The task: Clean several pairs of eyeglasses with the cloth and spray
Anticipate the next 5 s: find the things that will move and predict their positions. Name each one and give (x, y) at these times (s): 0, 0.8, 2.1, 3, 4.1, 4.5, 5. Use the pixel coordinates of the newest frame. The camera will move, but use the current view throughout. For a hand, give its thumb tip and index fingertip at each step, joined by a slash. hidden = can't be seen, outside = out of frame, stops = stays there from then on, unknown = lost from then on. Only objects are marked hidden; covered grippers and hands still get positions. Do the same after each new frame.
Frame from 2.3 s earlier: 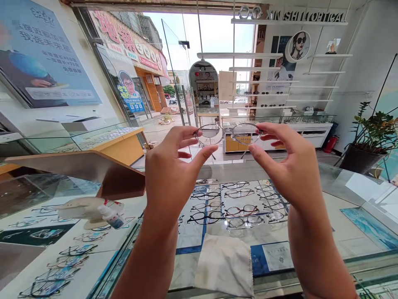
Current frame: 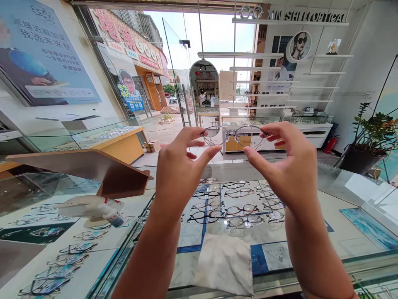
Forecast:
clear-rimmed eyeglasses: (231, 136) (232, 136) (230, 135) (225, 126) (225, 129) (227, 129) (223, 130)
left hand: (221, 146)/(208, 133) (224, 147)/(211, 137) (221, 146)/(207, 135) (217, 137)/(194, 119) (216, 140)/(191, 117) (217, 141)/(192, 118) (222, 142)/(193, 121)
right hand: (251, 149)/(257, 133) (251, 149)/(258, 133) (249, 148)/(254, 132) (248, 142)/(251, 116) (268, 128)/(257, 115) (254, 132)/(254, 113) (264, 125)/(261, 126)

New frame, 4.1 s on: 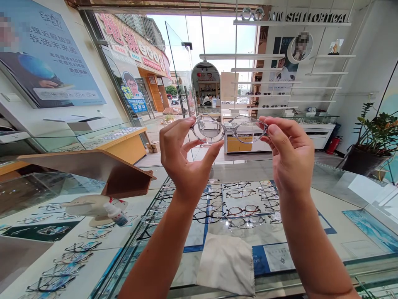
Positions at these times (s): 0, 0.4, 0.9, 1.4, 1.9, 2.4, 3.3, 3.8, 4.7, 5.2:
clear-rimmed eyeglasses: (228, 130) (230, 130) (226, 131) (226, 131) (235, 134) (237, 132) (250, 199) hidden hidden hidden
dark thin-rimmed round eyeglasses: hidden hidden hidden hidden hidden hidden hidden hidden (245, 188) (241, 177)
left hand: (219, 140)/(195, 118) (221, 141)/(196, 119) (226, 142)/(197, 122) (224, 140)/(194, 121) (219, 136)/(222, 133) (227, 138)/(234, 154) (206, 182)/(204, 183) (212, 184)/(209, 186) (229, 191)/(216, 201) (221, 183)/(219, 190)
right hand: (271, 128)/(259, 116) (257, 132)/(256, 114) (266, 126)/(263, 127) (262, 127)/(261, 131) (236, 148)/(235, 141) (237, 150)/(240, 148) (247, 200)/(243, 203) (247, 202)/(245, 206) (246, 187)/(243, 189) (244, 176)/(242, 175)

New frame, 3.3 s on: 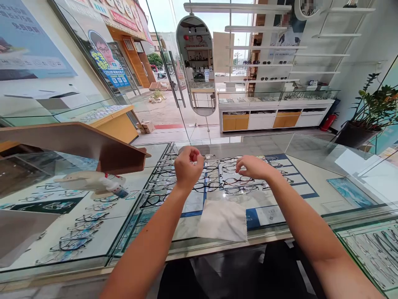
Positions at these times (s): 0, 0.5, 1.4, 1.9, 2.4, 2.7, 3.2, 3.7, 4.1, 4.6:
dark thin-rimmed round eyeglasses: hidden hidden (239, 162) (235, 151) (223, 159) (223, 158) (225, 158) (225, 164) (231, 153) (238, 146)
left hand: (199, 157)/(198, 157) (206, 159)/(204, 160) (223, 163)/(211, 173) (215, 157)/(213, 163) (222, 159)/(218, 163) (224, 162)/(219, 161) (216, 158)/(213, 159) (202, 150)/(200, 155) (203, 154)/(201, 151) (225, 164)/(224, 163)
right hand: (240, 173)/(237, 176) (241, 175)/(239, 178) (240, 162)/(237, 164) (238, 149)/(236, 149) (227, 159)/(224, 160) (226, 157)/(228, 158) (226, 160)/(228, 163) (228, 163)/(232, 165) (234, 153)/(236, 156) (240, 145)/(241, 148)

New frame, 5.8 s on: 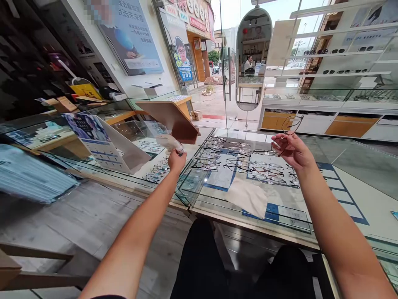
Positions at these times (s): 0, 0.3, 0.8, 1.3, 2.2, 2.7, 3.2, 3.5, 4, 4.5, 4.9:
dark thin-rimmed round eyeglasses: (287, 135) (285, 135) (275, 139) (258, 145) (273, 139) stops
small white spray bottle: (178, 149) (189, 135) (242, 133) (248, 143) (219, 135) (200, 143) (183, 150) (173, 154) stops
off-white cleaning cloth: (248, 197) (248, 197) (248, 197) (248, 197) (248, 197) (248, 197) (248, 197) (248, 197) (243, 198) (233, 199) (225, 179)
left hand: (186, 151)/(181, 150) (197, 139)/(194, 138) (235, 117)/(244, 137) (255, 138)/(248, 147) (223, 136)/(223, 136) unknown
right hand: (287, 137)/(289, 136) (284, 136)/(286, 139) (275, 138)/(277, 143) (260, 145)/(264, 150) (278, 135)/(276, 139) stops

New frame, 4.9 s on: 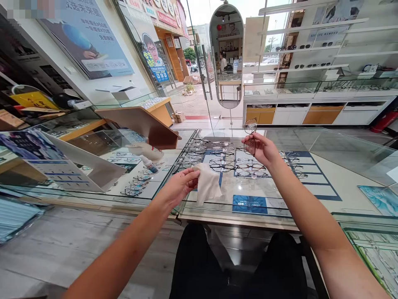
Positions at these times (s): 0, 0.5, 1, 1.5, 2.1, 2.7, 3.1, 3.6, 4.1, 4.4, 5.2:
off-white cleaning cloth: (208, 183) (234, 151) (244, 149) (241, 155) (245, 152) (244, 153) (241, 154) (244, 155) (246, 154) (243, 154) (242, 156)
left hand: (203, 172)/(198, 170) (236, 139)/(226, 142) (245, 144)/(242, 147) (248, 146)/(239, 141) (249, 147)/(251, 143) (251, 151)/(250, 151) (246, 144)/(246, 147) (242, 141)/(247, 151) (250, 152)/(251, 145) (246, 145)/(246, 148) (243, 141)/(244, 150)
right hand: (252, 133)/(253, 137) (254, 131)/(252, 135) (250, 132)/(249, 136) (247, 134)/(248, 139) (248, 134)/(246, 139) (247, 135)/(246, 139) (243, 137)/(245, 143) (245, 137)/(247, 142) (248, 135)/(247, 139) (244, 136)/(246, 141) (243, 137)/(246, 143)

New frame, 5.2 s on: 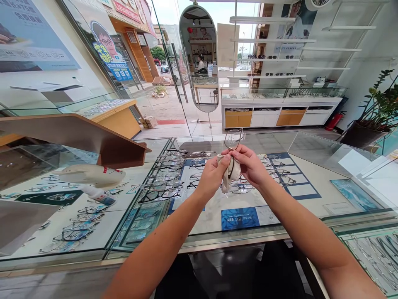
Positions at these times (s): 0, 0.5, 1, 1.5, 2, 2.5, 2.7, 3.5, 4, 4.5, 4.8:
dark thin-rimmed round eyeglasses: (233, 149) (234, 148) (231, 149) (235, 150) (226, 161) (227, 160) (227, 160) (227, 161) (223, 166) (226, 161) (225, 162)
off-white cleaning cloth: (231, 172) (236, 168) (231, 170) (222, 159) (219, 156) (220, 161) (220, 161) (220, 163) (216, 168) (221, 165) (221, 166)
left hand: (232, 155)/(232, 164) (243, 169)/(240, 161) (230, 155)/(231, 166) (216, 146)/(222, 149) (214, 144)/(225, 146) (225, 156)/(228, 151) (228, 159)/(226, 152) (225, 154)/(225, 150) (223, 150)/(218, 158) (223, 153)/(225, 151) (229, 159)/(224, 153)
right hand: (232, 151)/(236, 157) (236, 147)/(236, 153) (233, 151)/(233, 155) (238, 147)/(238, 154) (227, 161)/(230, 166) (230, 157)/(231, 164) (229, 157)/(231, 163) (229, 156)/(230, 164) (223, 165)/(222, 171) (229, 159)/(230, 165) (228, 160)/(228, 166)

